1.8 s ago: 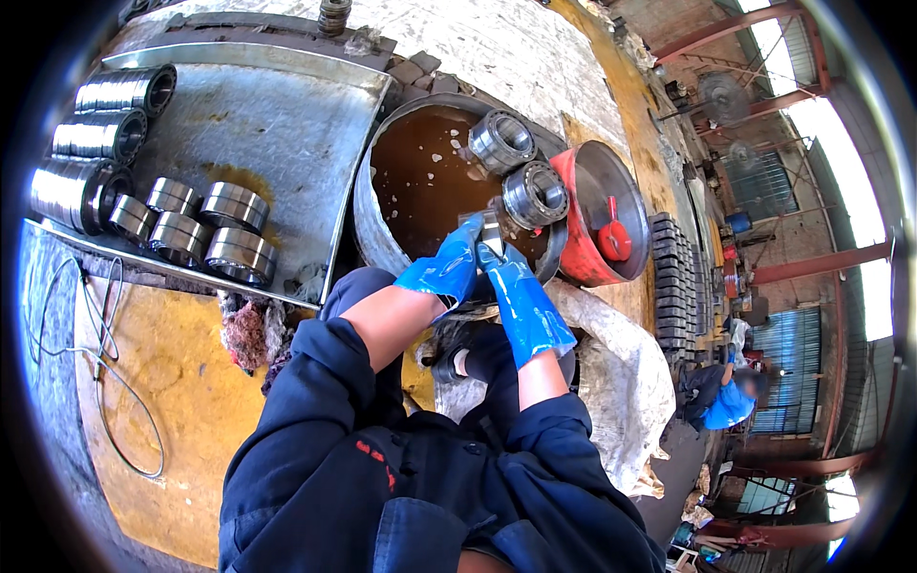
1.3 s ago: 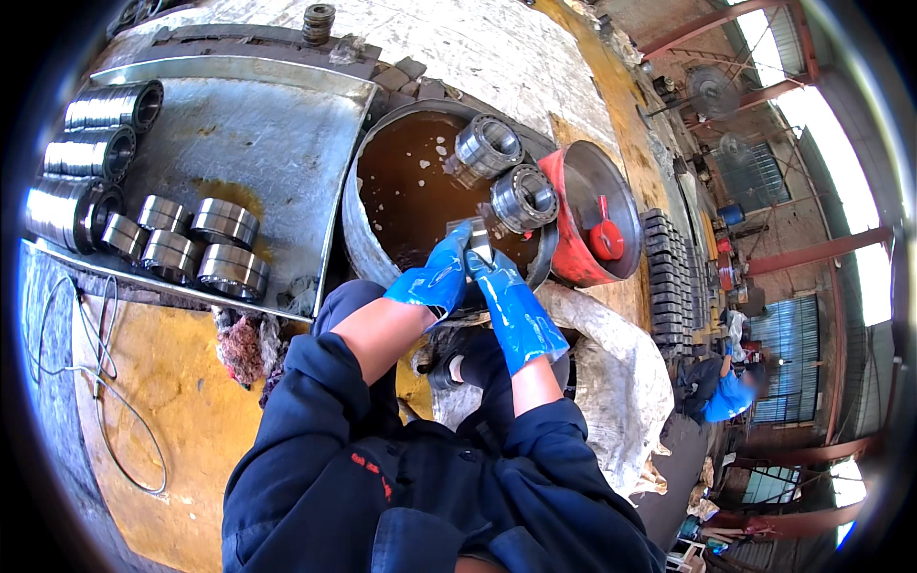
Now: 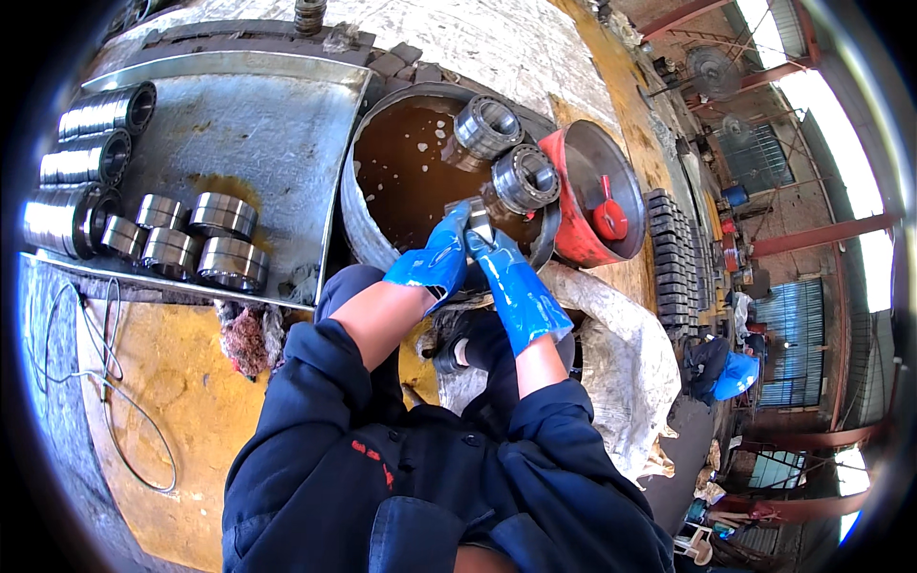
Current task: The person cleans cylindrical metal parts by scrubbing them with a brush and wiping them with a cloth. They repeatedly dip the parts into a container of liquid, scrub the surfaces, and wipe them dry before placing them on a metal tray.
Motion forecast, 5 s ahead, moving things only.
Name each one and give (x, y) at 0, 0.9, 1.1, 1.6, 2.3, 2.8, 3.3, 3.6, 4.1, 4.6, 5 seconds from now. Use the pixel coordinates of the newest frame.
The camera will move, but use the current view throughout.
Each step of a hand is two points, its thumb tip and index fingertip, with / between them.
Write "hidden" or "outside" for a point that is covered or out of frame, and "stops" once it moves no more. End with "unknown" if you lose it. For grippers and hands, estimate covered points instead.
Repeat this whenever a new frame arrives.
steel roller bearing: (471, 221) (490, 221) (489, 218) (414, 164) (268, 208) (273, 223) (301, 217) (271, 226) (265, 225) (262, 209) (262, 209)
polished steel bearing: (223, 216) (223, 216) (223, 216) (223, 216) (223, 216) (223, 216) (223, 216) (223, 216) (226, 208) (205, 196) (205, 196)
polished steel bearing: (162, 213) (162, 213) (162, 213) (162, 213) (162, 213) (162, 213) (162, 213) (162, 213) (172, 202) (155, 188) (155, 188)
left hand: (462, 202)/(477, 207) (480, 204)/(495, 212) (492, 207)/(511, 220) (430, 155)/(460, 159) (271, 205)/(285, 192) (281, 212)/(287, 207) (368, 124)/(367, 134) (320, 206)/(312, 198) (293, 214)/(286, 206) (352, 149)/(337, 140) (486, 207)/(480, 207)

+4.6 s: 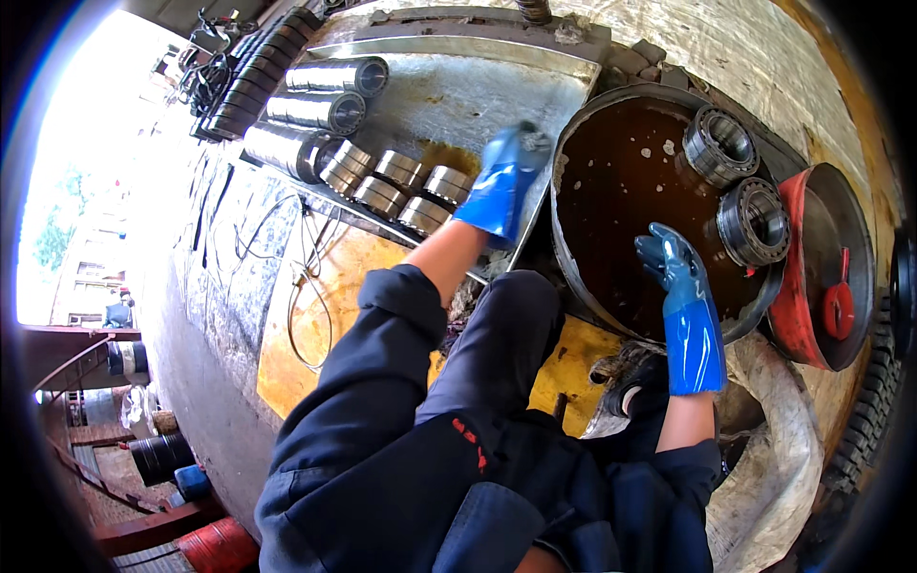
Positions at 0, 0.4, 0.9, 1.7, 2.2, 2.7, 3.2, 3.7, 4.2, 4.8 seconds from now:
steel roller bearing with swivelling cage: (754, 222) (754, 222) (754, 222) (742, 227) (713, 243) (696, 245) (696, 247) (695, 246) (700, 255) (675, 268)
left hand: (544, 145)/(532, 133) (675, 238)/(674, 236) (661, 210)/(663, 214) (663, 187)/(658, 195) (661, 187)/(654, 195) (660, 183)/(655, 190) (661, 180)/(658, 188) (663, 175)/(661, 187) (660, 168)/(659, 180) (618, 139)/(625, 148)

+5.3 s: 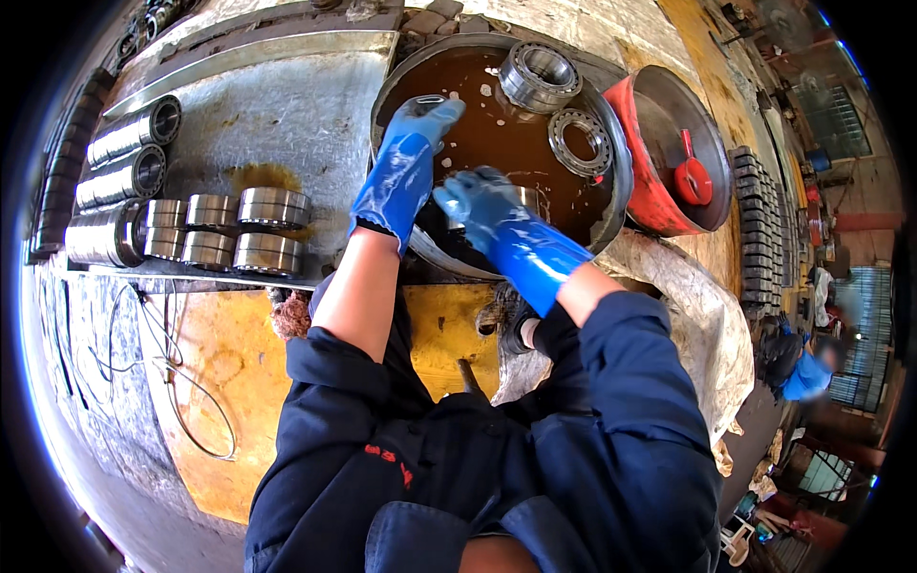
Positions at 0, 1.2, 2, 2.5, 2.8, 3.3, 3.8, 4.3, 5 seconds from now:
steel roller bearing with swivelling cage: (499, 209) (484, 197) (488, 200) stops
left hand: (454, 104)/(444, 101) (498, 187)/(484, 172) (504, 193)/(471, 171) (508, 192)/(471, 172) (509, 194)/(467, 175) (511, 193)/(475, 174) (502, 192)/(465, 170) (503, 188)/(475, 168) (503, 194)/(466, 169)
right hand: (464, 218)/(446, 188) (453, 233)/(444, 219) (461, 233)/(453, 220) (454, 232)/(447, 219) (447, 237)/(440, 224) (465, 230)/(460, 219) (460, 229)/(456, 219) (440, 235)/(436, 226) (459, 236)/(454, 228)

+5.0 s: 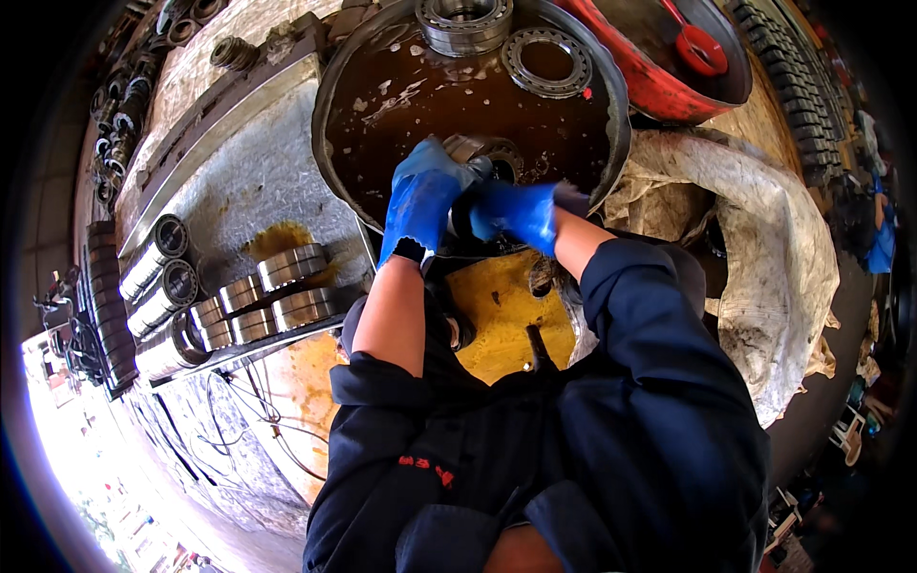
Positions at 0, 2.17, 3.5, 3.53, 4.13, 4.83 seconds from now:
steel roller bearing with swivelling cage: (481, 176) (484, 175) (482, 174) (476, 178) (473, 170) (457, 186)
left hand: (484, 163)/(440, 152) (495, 162)/(449, 146) (505, 151)/(468, 142) (501, 152)/(465, 143) (477, 192)/(428, 168) (436, 177)/(428, 161)
right hand: (465, 219)/(458, 212) (464, 213)/(452, 209) (460, 210)/(451, 204) (463, 208)/(455, 202) (533, 186)/(525, 169) (522, 185)/(528, 181)

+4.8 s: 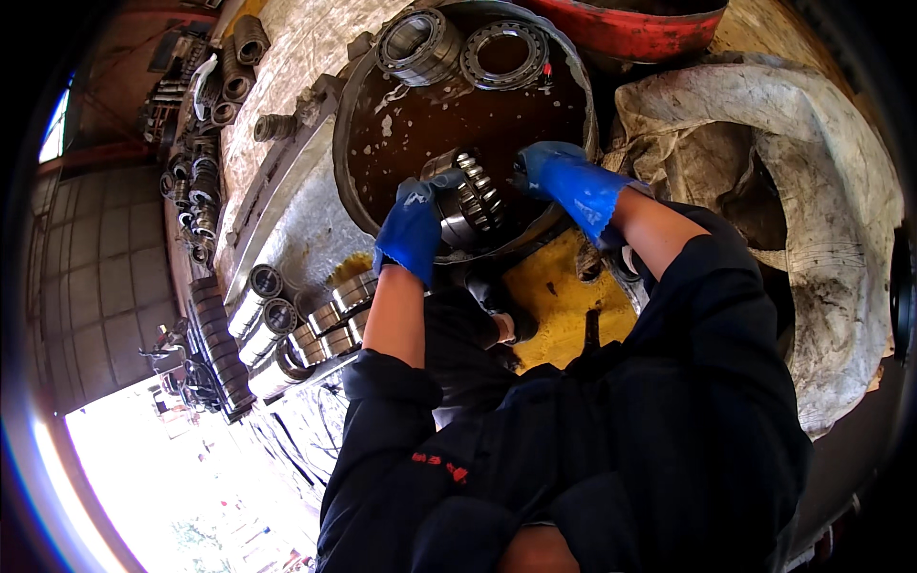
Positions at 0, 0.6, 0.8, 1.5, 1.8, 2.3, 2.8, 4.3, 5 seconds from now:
steel roller bearing with swivelling cage: (461, 198) (461, 199) (469, 193) (466, 185) (464, 183) (478, 184) (483, 190) stops
left hand: (437, 196)/(431, 184) (427, 185)/(433, 175) (456, 185)/(435, 171) (463, 203)/(417, 181) (459, 202)/(424, 187) (461, 195)/(433, 183) (460, 197)/(442, 181) (454, 195)/(442, 184) (450, 200)/(445, 188)
right hand: (520, 180)/(530, 173) (489, 192)/(502, 180) (509, 181)/(516, 179) (472, 186)/(498, 173) (464, 192)/(478, 184) (484, 169)/(497, 158) (454, 172)/(464, 163) (470, 165)/(478, 150) (465, 176)/(472, 150)

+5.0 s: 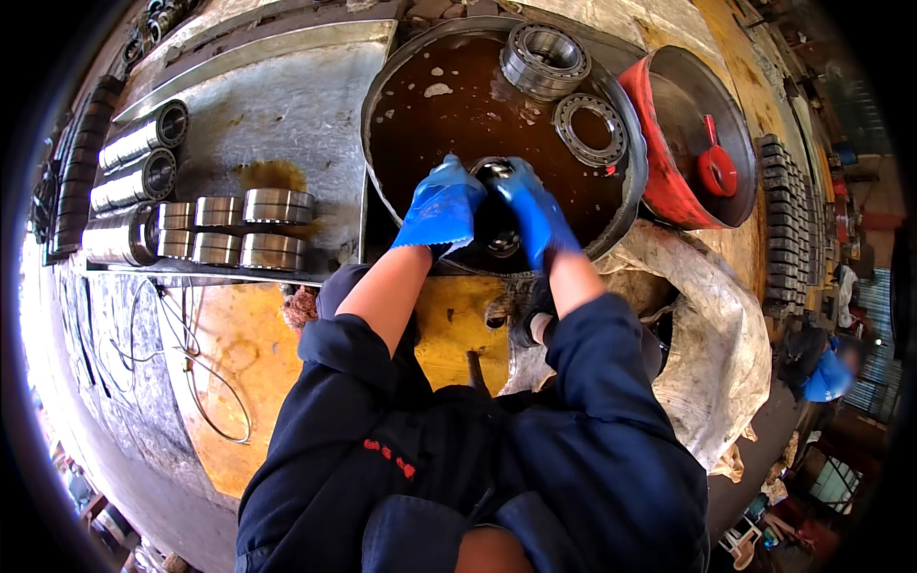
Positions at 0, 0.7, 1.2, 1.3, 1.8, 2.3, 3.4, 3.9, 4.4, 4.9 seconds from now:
right hand: (488, 183)/(504, 165) (503, 192)/(518, 177) (494, 177)/(498, 166) (493, 195)/(519, 173) (495, 173)/(500, 168) (495, 178)/(502, 165) (496, 212)/(532, 190) (504, 189)/(526, 171) (491, 173)/(487, 167) (517, 242)/(533, 237)

